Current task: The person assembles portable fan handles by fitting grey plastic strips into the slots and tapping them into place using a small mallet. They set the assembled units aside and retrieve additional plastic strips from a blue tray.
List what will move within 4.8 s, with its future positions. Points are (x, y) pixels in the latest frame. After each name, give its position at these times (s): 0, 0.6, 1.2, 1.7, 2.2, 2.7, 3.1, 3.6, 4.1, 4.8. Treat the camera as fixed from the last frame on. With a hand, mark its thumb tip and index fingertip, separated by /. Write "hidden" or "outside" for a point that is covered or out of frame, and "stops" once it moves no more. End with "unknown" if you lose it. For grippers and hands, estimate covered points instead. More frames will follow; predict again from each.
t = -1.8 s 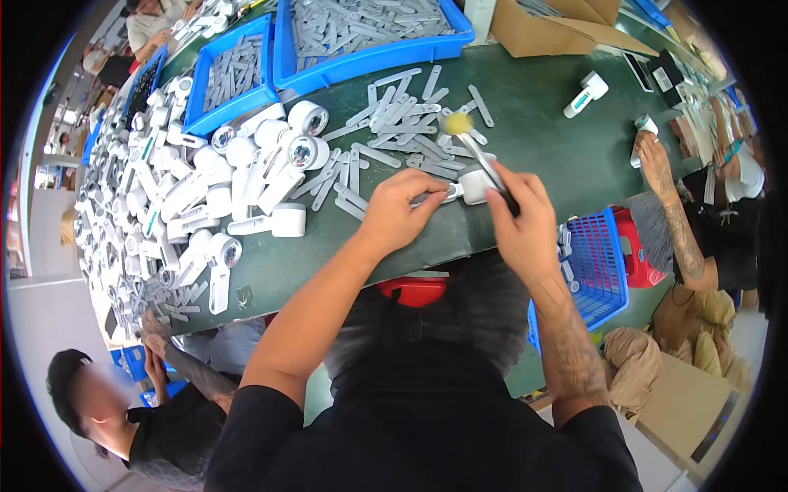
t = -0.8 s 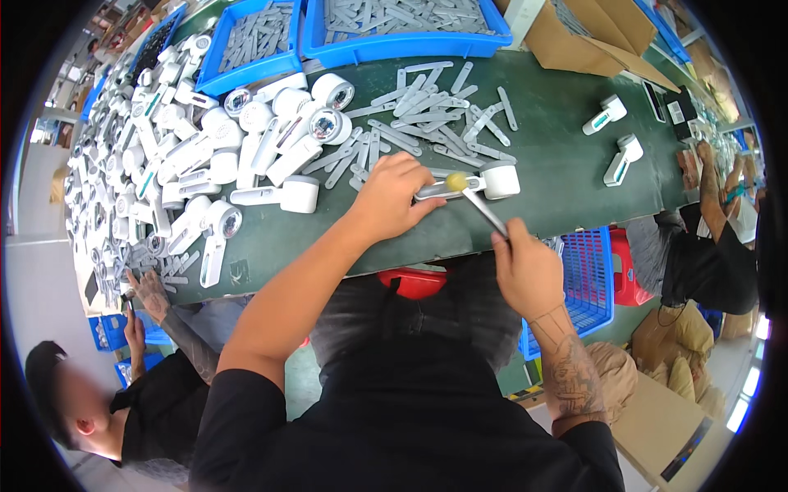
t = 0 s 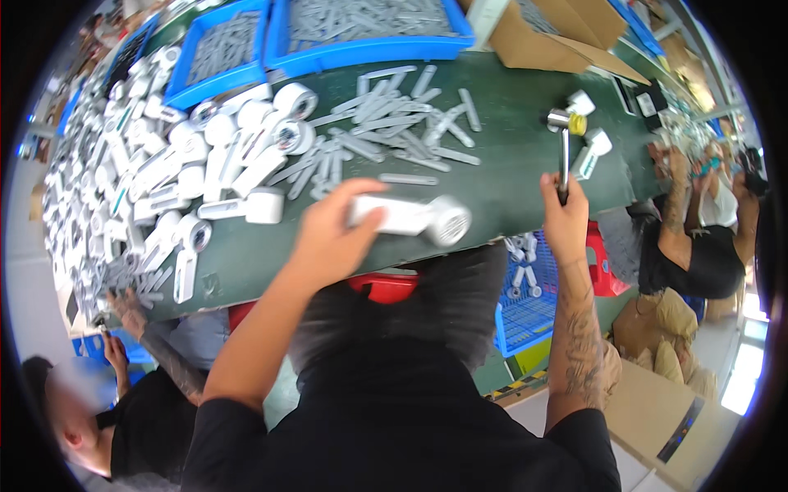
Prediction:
small yellow-headed mallet: (564, 155) (599, 125) (513, 178) (518, 173) (508, 165) (510, 164) (490, 160) (481, 158) (524, 200) (453, 226)
white portable fan: (412, 216) (209, 261) stops
white portable fan: (591, 153) (577, 158) (484, 211) (480, 208) (472, 205) (472, 205) (472, 200) (467, 198) (462, 199) (448, 206)
grey plastic strip: hidden hidden hidden hidden hidden (452, 172) (447, 169) (435, 197) (430, 196) (413, 207)
left hand: (380, 215)/(378, 193) (181, 297)/(184, 295) (447, 110)/(456, 105) (414, 154)/(418, 123) (415, 175)/(422, 166) (452, 160)/(430, 155) (439, 191)/(451, 176) (438, 201)/(446, 187) (441, 201)/(442, 179) (414, 223)/(405, 207)
right hand: (544, 176)/(548, 190) (593, 142)/(601, 135) (499, 201)/(518, 187) (494, 198)/(518, 195) (487, 195)/(510, 189) (487, 194)/(511, 188) (472, 192)/(495, 183) (462, 190)/(487, 181) (517, 229)/(519, 207) (468, 254)/(467, 230)

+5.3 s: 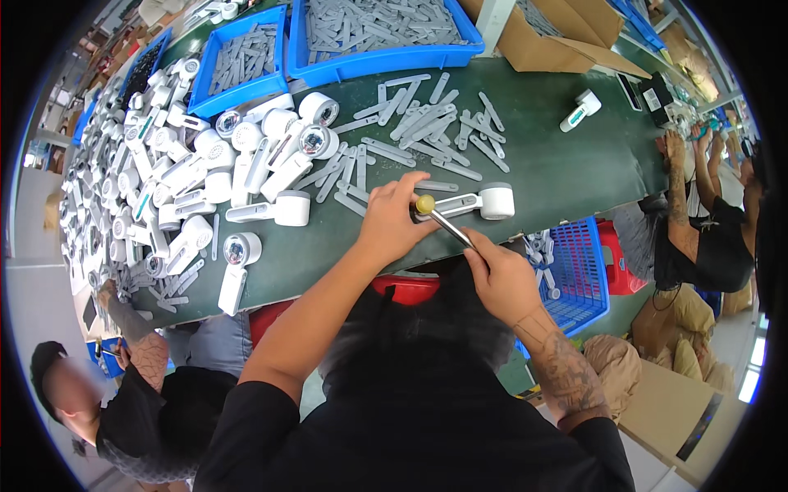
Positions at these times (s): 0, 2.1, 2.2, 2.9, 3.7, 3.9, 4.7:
small yellow-headed mallet: (452, 229) (457, 234) (462, 226) (600, 124) (504, 182) (491, 170) (484, 167)
white portable fan: (468, 204) (469, 204) (470, 203) (258, 266) (248, 251) stops
white portable fan: hidden (582, 151) (582, 151) (582, 151) (473, 218) (458, 206) (466, 197)
grey plastic strip: hidden hidden hidden hidden (427, 115) (424, 131) (436, 203)
left hand: (437, 223)/(425, 179) (436, 229)/(420, 217) (436, 228)/(420, 216) (219, 300)/(242, 296) (416, 124)/(411, 118) (422, 139)/(417, 134) (439, 206)/(442, 194)
right hand: (468, 255)/(464, 232) (472, 252)/(485, 255) (474, 250)/(486, 251) (596, 137)/(598, 132) (491, 212)/(509, 188) (474, 201)/(496, 180) (467, 195)/(488, 173)

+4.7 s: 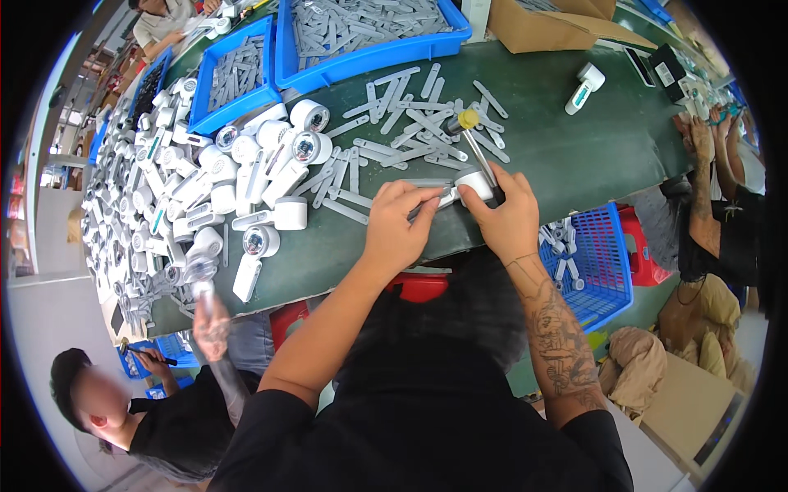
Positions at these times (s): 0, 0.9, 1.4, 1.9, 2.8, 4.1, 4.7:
small yellow-headed mallet: (481, 157) (510, 193) (499, 195) (479, 244) (469, 210) (572, 153) (465, 148)
white portable fan: (456, 193) (451, 196) (443, 200) (442, 201) (443, 194) (250, 271) (250, 271)
white portable fan: (585, 89) (585, 89) (585, 89) (585, 89) (585, 89) (560, 181) (455, 194)
grey plastic strip: hidden hidden hidden hidden hidden (355, 215) (422, 185)
left hand: (435, 203)/(437, 190) (436, 208)/(439, 193) (426, 215)/(417, 189) (422, 225)/(412, 214) (426, 222)/(412, 191) (351, 213)/(341, 212) (415, 198)/(421, 182)
right hand: (464, 190)/(487, 164) (515, 220)/(515, 188) (513, 224)/(511, 191) (499, 264)/(490, 236) (486, 233)/(484, 196) (575, 172)/(589, 146) (465, 190)/(484, 161)

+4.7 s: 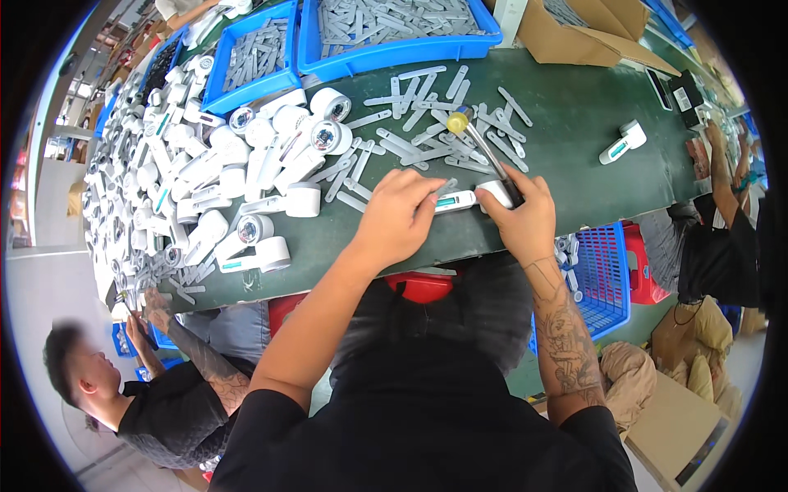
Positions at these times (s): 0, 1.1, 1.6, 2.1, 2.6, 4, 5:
small yellow-headed mallet: (486, 154) (485, 148) (518, 196) (503, 220) (484, 225) (649, 104) (484, 174)
white portable fan: (473, 198) (476, 195) (470, 197) (470, 196) (462, 200) (280, 259) (259, 250)
white portable fan: (623, 141) (623, 141) (623, 141) (623, 141) (623, 141) (629, 151) (480, 205)
grey plastic strip: (442, 187) (448, 200) (444, 198) (443, 202) (433, 205) hidden hidden
left hand: (434, 198)/(441, 183) (455, 202)/(458, 192) (456, 201)/(452, 191) (458, 202)/(453, 194) (435, 219)/(425, 205) (242, 272)/(258, 274) (405, 149)/(371, 144)
right hand: (483, 195)/(504, 168) (478, 191)/(501, 168) (544, 243)/(543, 227) (526, 258)/(529, 241) (515, 262)/(520, 248) (644, 130)/(648, 124) (502, 195)/(514, 172)

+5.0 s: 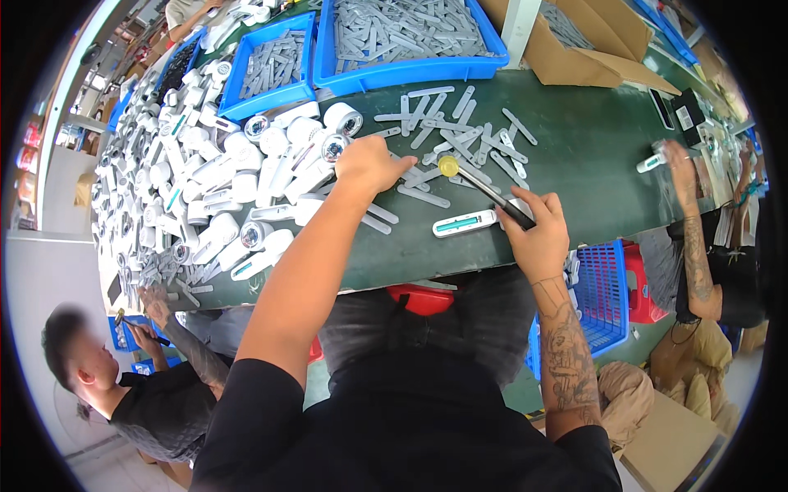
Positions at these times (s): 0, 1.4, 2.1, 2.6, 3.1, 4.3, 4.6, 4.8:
small yellow-headed mallet: (486, 192) (484, 177) (534, 235) (499, 242) (473, 241) (636, 133) (627, 167) (614, 167)
white portable fan: (480, 221) (492, 213) (493, 215) (487, 214) (489, 214) (286, 270) (262, 252) (262, 252)
white portable fan: (653, 159) (653, 159) (653, 159) (653, 159) (653, 159) (632, 181) (616, 207) (585, 214)
grey plastic strip: (404, 165) (467, 216) (468, 217) (453, 217) (471, 214) hidden hidden hidden
left hand: (412, 165)/(379, 159) (474, 215)/(475, 205) (477, 220)/(476, 213) (452, 232)/(444, 216) (454, 230)/(448, 202) (246, 287)/(265, 295) (236, 287)/(261, 287) (315, 262)/(313, 263)
right hand: (503, 212)/(515, 191) (499, 208)/(514, 191) (536, 278)/(544, 265) (529, 277)/(532, 276) (504, 268)/(513, 268) (642, 153)/(645, 146) (631, 186)/(638, 168) (603, 198)/(614, 189)

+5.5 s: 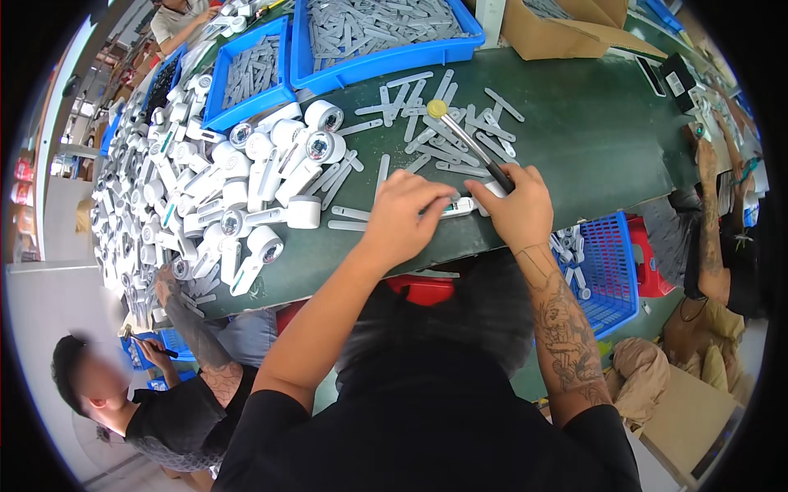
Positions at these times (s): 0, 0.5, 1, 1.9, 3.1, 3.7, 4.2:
small yellow-headed mallet: (469, 144) (474, 144) (512, 222) (475, 222) (666, 94) (577, 154) (486, 154)
white portable fan: (470, 204) (462, 202) (463, 203) (443, 208) (275, 270) (255, 264) (255, 264)
white portable fan: hidden (618, 111) (618, 111) (618, 111) (618, 111) (549, 189) (481, 192)
left hand: (444, 202)/(447, 193) (455, 212)/(455, 204) (454, 213)/(446, 191) (436, 228)/(429, 196) (239, 294)/(253, 295) (388, 178)/(385, 172) (416, 116)/(410, 111)
right hand: (472, 185)/(499, 174) (489, 186)/(502, 172) (520, 265)/(521, 241) (504, 259)/(500, 228) (641, 110)/(644, 110) (581, 187)/(587, 167) (495, 188)/(502, 165)

